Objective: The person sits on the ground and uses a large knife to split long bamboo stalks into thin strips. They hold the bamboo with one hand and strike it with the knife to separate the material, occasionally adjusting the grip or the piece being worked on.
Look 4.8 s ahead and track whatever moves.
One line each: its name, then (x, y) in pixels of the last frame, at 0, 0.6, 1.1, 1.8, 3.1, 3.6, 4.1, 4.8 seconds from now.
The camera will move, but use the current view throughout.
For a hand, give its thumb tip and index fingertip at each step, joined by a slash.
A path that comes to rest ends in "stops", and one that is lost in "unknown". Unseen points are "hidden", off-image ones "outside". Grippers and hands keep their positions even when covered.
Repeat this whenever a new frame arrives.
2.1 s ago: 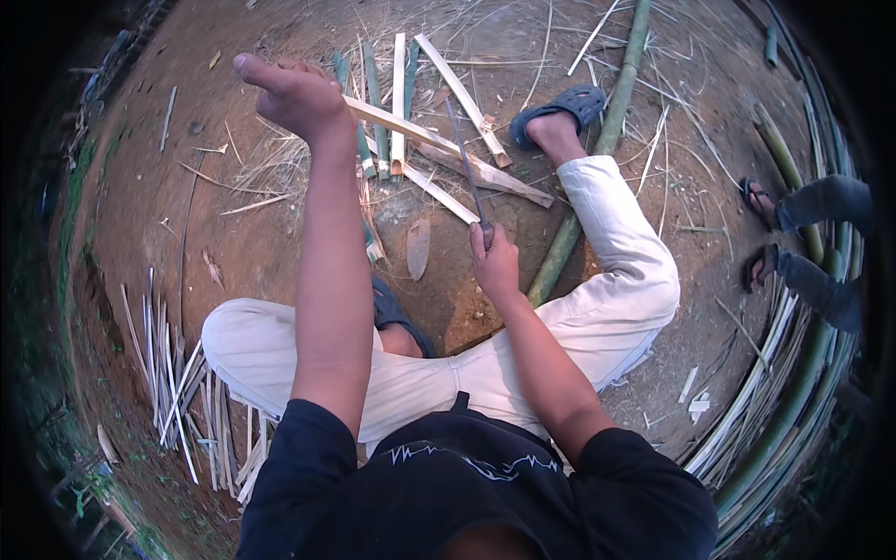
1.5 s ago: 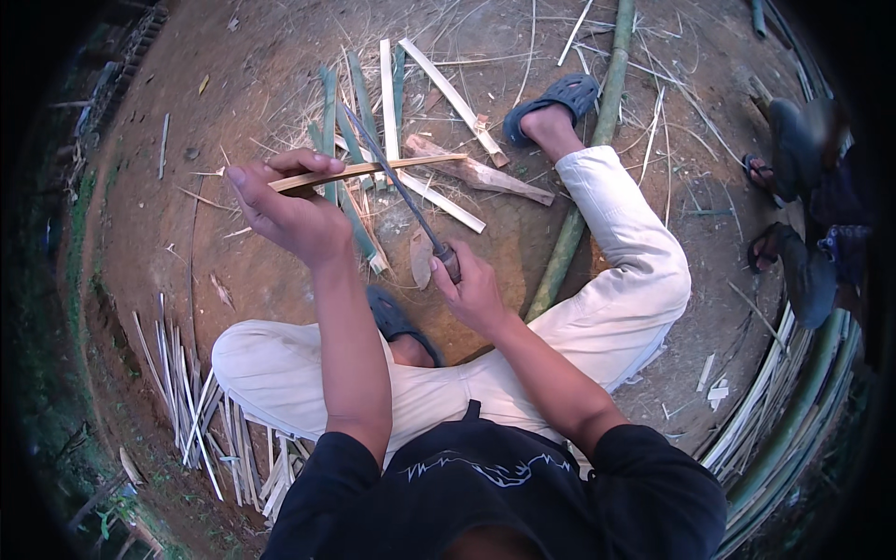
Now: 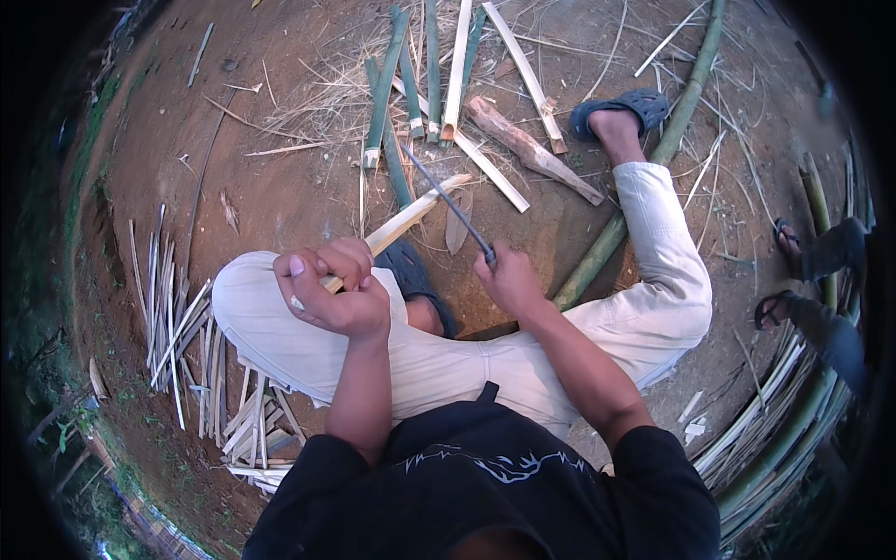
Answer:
large knife with reddish handle: (459, 213) (502, 209) (455, 217) (487, 206) (458, 216) (481, 171) (456, 189) (528, 180)
pale flat bamboo strip: (388, 232) (363, 221) (367, 221) (358, 220) (360, 214) (346, 239) (394, 190) (517, 140)
left hand: (288, 253)/(316, 262) (256, 240)/(290, 247) (258, 248)/(289, 252) (225, 248)/(269, 249) (232, 244)/(270, 251) (263, 190)/(290, 214) (274, 86)/(338, 79) (508, 258)/(485, 257)
right hand: (477, 256)/(491, 254) (519, 241)/(531, 241) (482, 254)/(496, 253) (496, 240)/(509, 242) (495, 248)/(507, 246) (479, 234)/(500, 226) (455, 263)/(477, 258) (495, 211)/(497, 224)

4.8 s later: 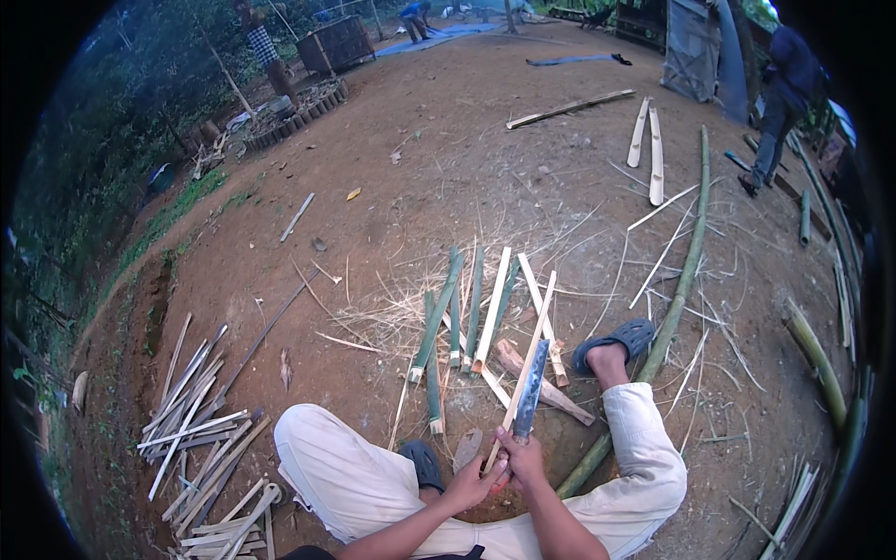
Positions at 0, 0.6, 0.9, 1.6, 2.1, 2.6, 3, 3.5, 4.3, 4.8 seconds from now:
large knife with reddish handle: (526, 407) (517, 385) (468, 428) (466, 438) (455, 448) (462, 449) (534, 385) (462, 443) (448, 455) (453, 445)
pale flat bamboo strip: (522, 378) (482, 397) (492, 386) (500, 396) (501, 395) (509, 400) (510, 414) (496, 399) (499, 395) (503, 395)
left hand: (506, 465)/(488, 467) (474, 442)/(481, 457) (473, 440)/(478, 453) (485, 452)/(478, 468) (477, 462)/(476, 464) (484, 462)/(481, 465) (474, 500)/(475, 497) (473, 471)/(474, 482) (480, 468)/(470, 487) (486, 462)/(477, 468)
right hand: (499, 429)/(500, 439) (512, 432)/(521, 438) (498, 456)/(513, 446) (491, 463)/(501, 453) (486, 468)/(494, 455) (501, 451)/(508, 450) (555, 413)/(559, 413) (493, 460)/(501, 456) (481, 470)/(488, 460) (481, 468)/(491, 459)

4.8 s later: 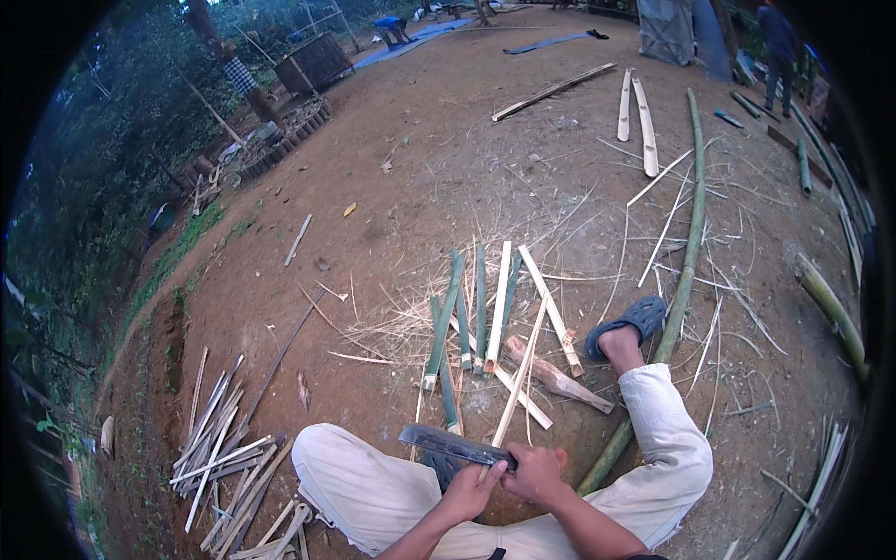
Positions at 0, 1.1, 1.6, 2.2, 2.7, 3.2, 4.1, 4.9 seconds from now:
large knife with reddish handle: (470, 449) (469, 467) (477, 461) (555, 384) (566, 384) (462, 459) (541, 378) (482, 433)
pale flat bamboo strip: (514, 395) (511, 398) (517, 416) (508, 448) (499, 467) (478, 413) (518, 441) (493, 413)
left hand: (503, 464)/(496, 471) (514, 471)/(504, 470) (495, 495)/(490, 485) (476, 531)/(475, 513) (451, 550)/(457, 540) (472, 474)/(484, 478) (496, 512)/(500, 509) (485, 491)/(484, 488)
right hand: (500, 470)/(509, 459) (501, 470)/(508, 467) (524, 455)/(526, 453) (567, 416)/(569, 413) (568, 419)/(571, 415) (502, 468)/(507, 464) (549, 417)/(551, 417) (520, 453)/(523, 453)

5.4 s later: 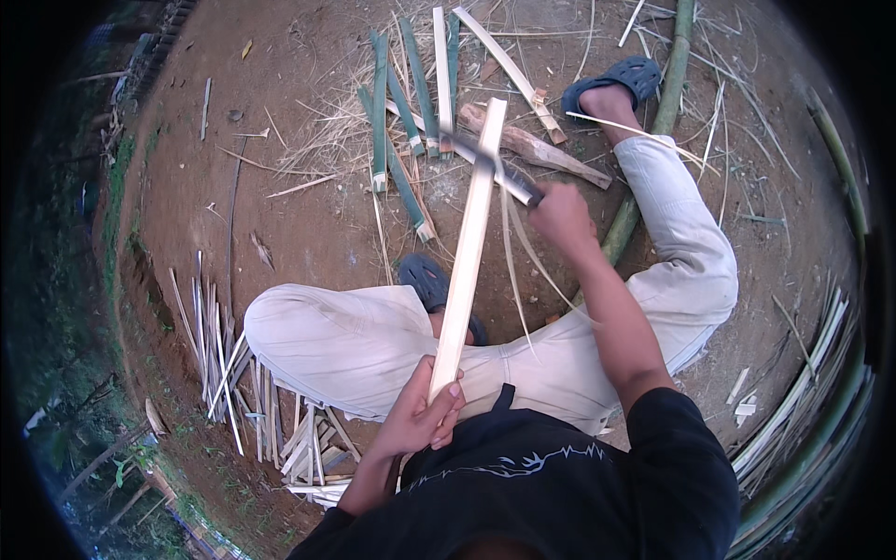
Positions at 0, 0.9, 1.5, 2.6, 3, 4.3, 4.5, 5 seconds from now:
large knife with reddish handle: (504, 175) (518, 161) (502, 194) (620, 129) (436, 269) (470, 197) (447, 227) (526, 163)
pale flat bamboo strip: (469, 252) (416, 177) (342, 146) (444, 236) (464, 222) (446, 281) (441, 283) (439, 257)
left hand: (455, 377)/(458, 370) (417, 294)/(443, 287) (417, 222)/(423, 205) (408, 315)/(393, 317) (483, 288)/(477, 294) (465, 369)/(446, 367) (463, 367)/(446, 365) (451, 338)/(449, 342)
right hand: (538, 208)/(535, 202) (501, 208)/(516, 218) (461, 281)/(459, 269) (572, 156)/(570, 164) (490, 269)/(497, 256) (519, 217)/(521, 213) (522, 211)/(526, 211) (529, 205)/(538, 207)

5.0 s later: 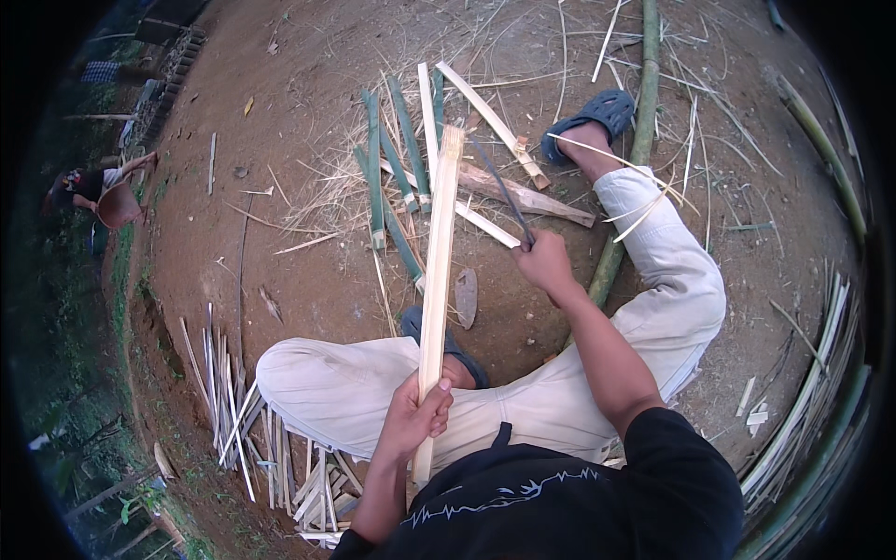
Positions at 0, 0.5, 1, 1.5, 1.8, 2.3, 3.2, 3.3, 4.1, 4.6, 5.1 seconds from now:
large knife with reddish handle: (515, 210) (440, 328) (480, 228) (452, 323) (539, 218) (505, 239) (553, 197) (554, 197) (445, 293) (451, 261) (496, 211)
pale flat bamboo strip: (435, 305) (447, 288) (448, 319) (447, 326) (466, 297) (434, 282) (487, 284) (487, 285) (464, 285) (464, 302) (454, 336)
left hand: (450, 379)/(449, 383) (459, 344)/(461, 354) (452, 383)/(450, 389) (451, 394)/(453, 400) (459, 375)/(466, 383) (426, 328)/(457, 331) (467, 337)/(493, 351) (466, 337)/(493, 351) (490, 311)/(486, 311) (499, 342)/(479, 336) (485, 377)/(465, 368)
right hand: (520, 250)/(529, 251) (484, 295)/(488, 290) (512, 257)/(516, 254) (500, 272)/(502, 268) (520, 243)/(530, 254) (487, 253)/(484, 272) (508, 236)/(511, 239) (508, 237)/(511, 240) (491, 296)/(498, 285) (503, 274)/(504, 268) (523, 242)/(525, 241)

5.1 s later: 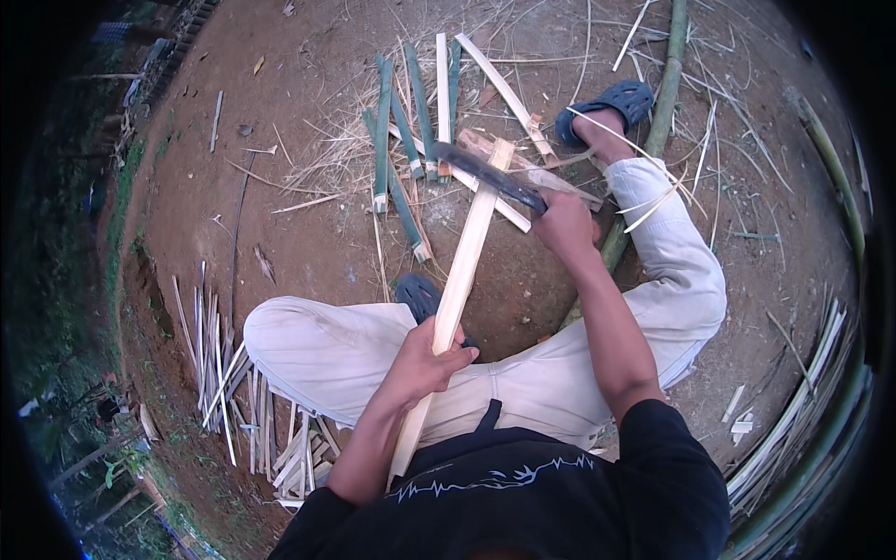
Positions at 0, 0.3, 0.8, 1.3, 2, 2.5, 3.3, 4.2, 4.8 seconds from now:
large knife with reddish handle: (504, 183) (501, 191) (560, 179) (507, 222) (530, 212) (522, 221) (530, 231) (521, 212) (527, 208)
pale flat bamboo strip: (451, 305) (434, 314) (400, 324) (467, 321) (467, 272) (457, 231) (404, 108) (420, 91) (420, 89)
left hand: (479, 350)/(459, 339) (466, 363)/(447, 352) (432, 364)/(419, 359) (479, 288)/(490, 303) (351, 390)/(426, 296) (388, 322)/(440, 254) (318, 21)/(357, 40) outside/(375, 27) outside/(386, 21)
right hand: (528, 217)/(531, 216) (527, 223)/(529, 223) (545, 215)/(553, 220) (483, 237)/(489, 247) (513, 205)/(514, 213) (507, 216)/(497, 225) (515, 251)/(517, 240) (519, 220)/(519, 232) (527, 222)/(529, 229)

